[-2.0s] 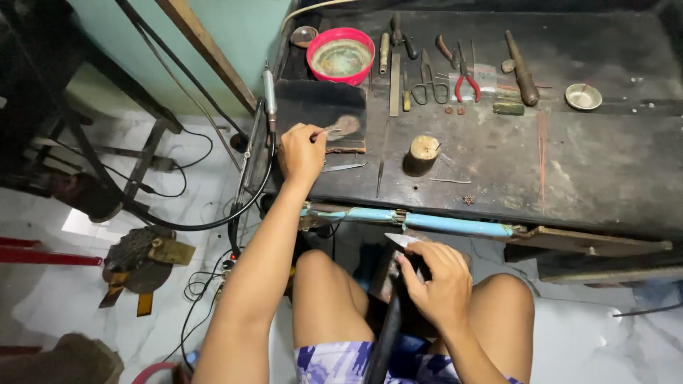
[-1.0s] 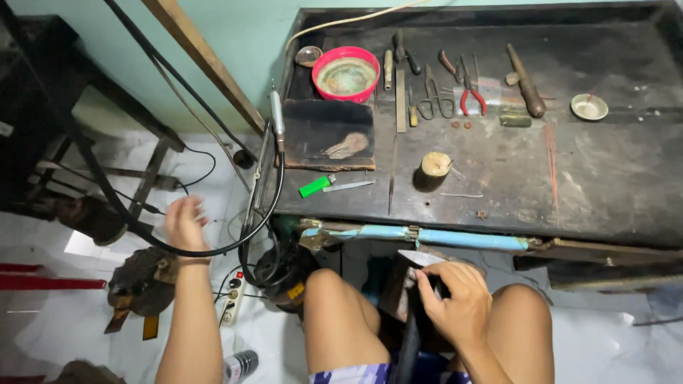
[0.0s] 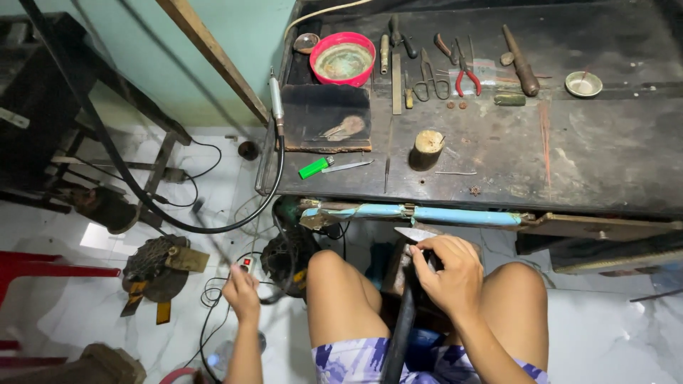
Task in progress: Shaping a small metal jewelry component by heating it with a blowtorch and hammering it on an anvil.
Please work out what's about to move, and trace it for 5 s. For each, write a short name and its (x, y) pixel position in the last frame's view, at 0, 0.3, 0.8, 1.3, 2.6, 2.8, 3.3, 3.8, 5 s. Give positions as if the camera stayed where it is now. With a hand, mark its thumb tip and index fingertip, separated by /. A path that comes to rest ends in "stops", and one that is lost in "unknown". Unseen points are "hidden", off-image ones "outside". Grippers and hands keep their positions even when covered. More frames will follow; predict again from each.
metal blowtorch with hose: (224, 256) (236, 308) (371, 203) (370, 201) (366, 203) (360, 198) (357, 193) (341, 191) (315, 189)
green lighter: (315, 167) (315, 167) (315, 167) (324, 169) (353, 164) (348, 161) (346, 160) (337, 179) (337, 179)
left hand: (233, 267)/(247, 285) (260, 312)/(286, 317) (303, 182)/(294, 173) (322, 181)/(317, 164) (345, 144)/(351, 147) (336, 140)/(356, 158) (341, 148)/(353, 168) (340, 213)/(335, 204) (316, 208)/(302, 194)
right hand: (416, 249)/(421, 250) (387, 269)/(386, 265) (376, 239)/(372, 213) (376, 238)/(373, 209) (365, 250)/(375, 206) (359, 246)/(369, 202) (356, 237)/(365, 193) (343, 236)/(342, 187) (346, 285)/(352, 279)

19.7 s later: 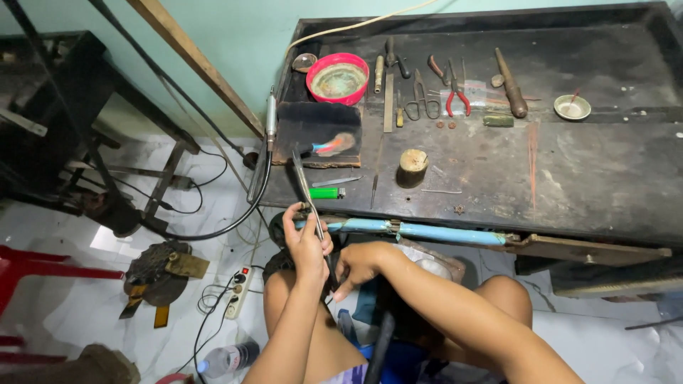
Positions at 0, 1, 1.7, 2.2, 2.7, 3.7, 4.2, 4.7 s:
metal blowtorch with hose: (309, 203) (287, 206) (202, 213) (261, 151) (264, 163) (258, 174) stops
metal tweezers: (335, 180) (335, 180) (335, 180) (335, 180) (335, 180) (335, 180) (348, 168) (321, 149)
left hand: (309, 214)/(298, 203) (286, 223)/(275, 209) (202, 215)/(211, 218) (259, 154)/(257, 149) (265, 154)/(263, 149) (319, 197)/(321, 193) (341, 173)/(336, 171) (310, 156)/(306, 156)
right hand: (338, 302)/(341, 288) (340, 295)/(337, 275) (333, 289)/(332, 277) (335, 292)/(332, 282) (323, 283)/(327, 275) (321, 274)/(325, 265) (323, 265)/(331, 257) (321, 265)/(330, 257)

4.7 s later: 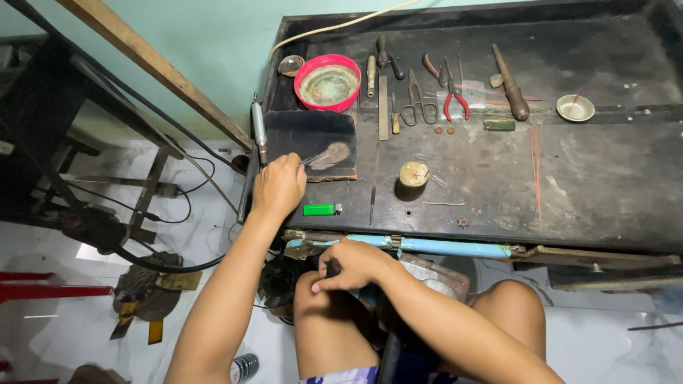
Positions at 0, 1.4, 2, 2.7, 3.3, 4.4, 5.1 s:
metal tweezers: (311, 160) hidden (309, 107) (290, 152) (317, 198) (367, 223) (366, 264)
small metal strip: (321, 156) hidden (313, 98) (299, 139) (339, 175) hidden hidden
left hand: (299, 169)/(294, 168) (319, 85)/(316, 84) (298, 113)/(296, 120) (283, 156)/(284, 162) (317, 200)/(321, 202) (366, 222)/(355, 204) outside/(402, 324)
right hand: (317, 290)/(326, 279) (319, 280)/(332, 269) (318, 286)/(331, 275) (317, 284)/(329, 274) (334, 236)/(340, 248) (395, 254)/(398, 251) outside

